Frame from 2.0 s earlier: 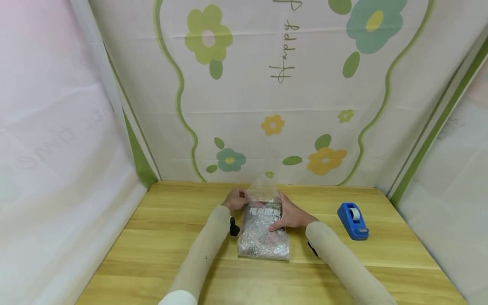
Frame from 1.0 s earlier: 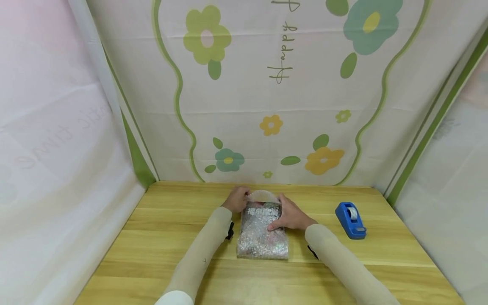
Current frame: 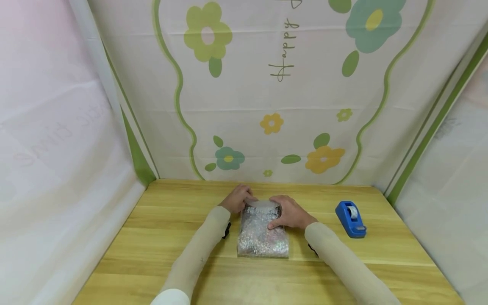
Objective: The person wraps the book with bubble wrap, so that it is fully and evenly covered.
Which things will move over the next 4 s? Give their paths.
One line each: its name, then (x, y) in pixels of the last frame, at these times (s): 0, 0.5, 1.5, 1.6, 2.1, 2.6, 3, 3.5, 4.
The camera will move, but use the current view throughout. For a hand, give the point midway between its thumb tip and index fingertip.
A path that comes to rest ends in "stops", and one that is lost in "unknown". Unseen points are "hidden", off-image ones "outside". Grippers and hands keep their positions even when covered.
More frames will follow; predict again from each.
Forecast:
left hand: (251, 201) (251, 204) (262, 216) (262, 217) (262, 216) (262, 218) (262, 219) (262, 219) (262, 227)
right hand: (268, 213) (268, 215) (268, 217) (268, 217) (268, 217) (268, 216) (268, 218) (266, 227) (266, 228)

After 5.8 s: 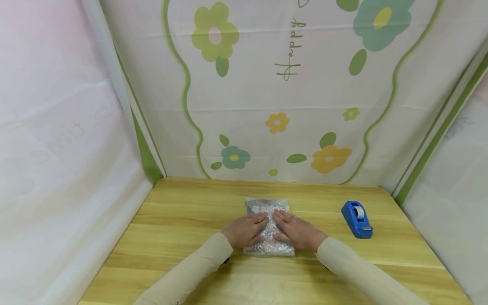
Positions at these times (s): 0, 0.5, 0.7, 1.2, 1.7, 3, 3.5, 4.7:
right hand: (275, 227) (275, 228) (275, 228) (275, 228) (275, 227) (347, 217) (369, 227) (375, 230)

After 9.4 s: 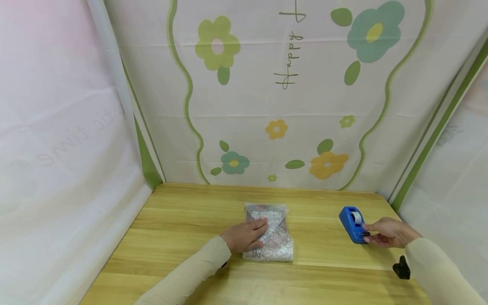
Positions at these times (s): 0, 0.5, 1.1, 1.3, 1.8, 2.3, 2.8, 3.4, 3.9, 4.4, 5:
right hand: (367, 232) (367, 233) (369, 237) (371, 240) (372, 240) (389, 249) (382, 242) (385, 239) (380, 244) stops

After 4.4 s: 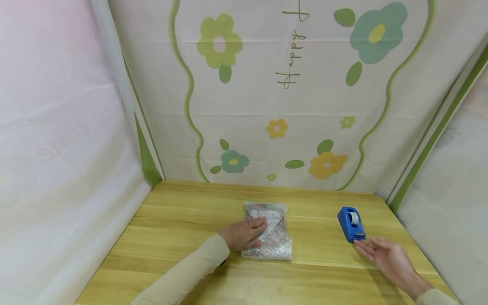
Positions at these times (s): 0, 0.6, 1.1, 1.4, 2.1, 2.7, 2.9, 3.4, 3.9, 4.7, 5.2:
right hand: (374, 243) (377, 243) (376, 244) (373, 243) (370, 244) (370, 244) (368, 246) (369, 246) (364, 250) stops

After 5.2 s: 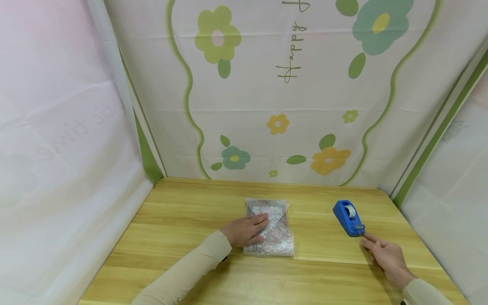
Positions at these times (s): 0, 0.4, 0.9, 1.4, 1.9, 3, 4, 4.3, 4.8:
strip of clear tape: (364, 233) (364, 234) (363, 237) (371, 222) (353, 217) (291, 196) (276, 203) (273, 207) (271, 210)
right hand: (368, 248) (370, 248) (375, 247) (380, 232) (360, 222) (293, 199) (277, 200) (274, 205) (272, 209)

